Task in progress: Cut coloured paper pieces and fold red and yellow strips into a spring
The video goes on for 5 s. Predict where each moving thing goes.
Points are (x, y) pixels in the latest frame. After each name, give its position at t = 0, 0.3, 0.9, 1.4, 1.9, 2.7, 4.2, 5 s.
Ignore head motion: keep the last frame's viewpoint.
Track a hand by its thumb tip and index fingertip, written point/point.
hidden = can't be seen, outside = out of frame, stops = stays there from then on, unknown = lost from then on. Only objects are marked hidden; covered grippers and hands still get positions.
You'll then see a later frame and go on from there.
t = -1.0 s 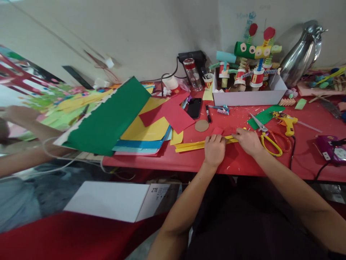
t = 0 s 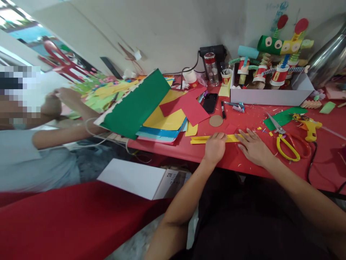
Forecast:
folded yellow paper strip: (216, 138) (219, 139) (218, 138) (219, 139) (219, 139) (219, 139) (225, 137) (222, 140)
left hand: (224, 139)/(227, 137) (209, 141)/(220, 136) (188, 145)/(200, 140) (248, 148)/(246, 136) (208, 145)/(205, 136) (226, 143)/(226, 140) (225, 136)/(224, 138) (205, 142)/(205, 143)
right hand: (239, 145)/(235, 135) (239, 145)/(234, 135) (239, 145)/(235, 135) (242, 147)/(235, 136) (238, 146)/(235, 135) (240, 142)/(237, 139) (243, 135)/(242, 137) (244, 135)/(242, 139)

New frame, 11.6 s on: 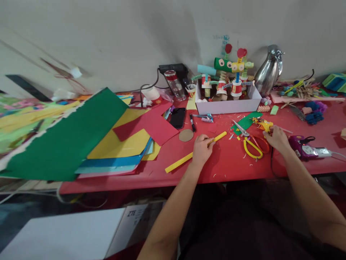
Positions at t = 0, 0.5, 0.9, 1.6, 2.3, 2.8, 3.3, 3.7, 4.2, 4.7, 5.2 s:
yellow hot glue gun: (267, 126) (265, 120) (241, 130) (232, 133) (259, 123) (252, 126) (244, 126) (268, 123) (267, 127) stops
scissors with yellow and red handles: (247, 136) (247, 136) (247, 136) (247, 136) (247, 136) (247, 136) (247, 136) (247, 136) (244, 135) (232, 148) (238, 144)
right hand: (264, 133)/(267, 130) (256, 132)/(260, 124) (238, 136)/(241, 137) (232, 138)/(234, 134) (252, 126)/(259, 129) (247, 130)/(253, 133) (241, 129)/(243, 130) (265, 122)/(267, 126) (253, 145)/(253, 136) (242, 157)/(237, 147) (246, 154)/(242, 145)

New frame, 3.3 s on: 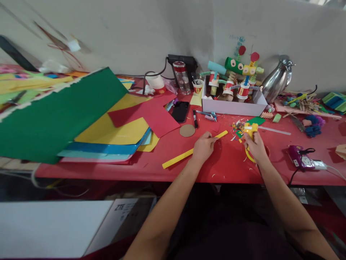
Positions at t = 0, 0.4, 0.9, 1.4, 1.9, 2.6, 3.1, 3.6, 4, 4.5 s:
folded yellow paper strip: (193, 151) (193, 151) (193, 150) (193, 151) (193, 150) (193, 151) (213, 137) (211, 141) (207, 142) (209, 140)
yellow hot glue gun: (250, 129) (271, 130) (270, 134) (270, 134) (270, 134) (270, 134) (271, 133) (251, 138) (224, 144) (202, 159)
scissors with yellow and red handles: (246, 143) (246, 143) (248, 139) (236, 151) (241, 147) (242, 143) (248, 137) stops
left hand: (212, 141)/(218, 138) (213, 141)/(218, 138) (212, 141)/(218, 138) (212, 141)/(218, 138) (213, 141)/(219, 138) (213, 141)/(218, 139) (218, 138)/(220, 131) (185, 165)/(179, 153) (182, 163)/(183, 156) (182, 161)/(184, 156)
right hand: (245, 132)/(246, 133) (268, 129)/(269, 133) (253, 150)/(254, 141) (242, 160)/(238, 150) (246, 158)/(243, 148) (248, 154)/(245, 144) (265, 140)/(267, 136) unknown

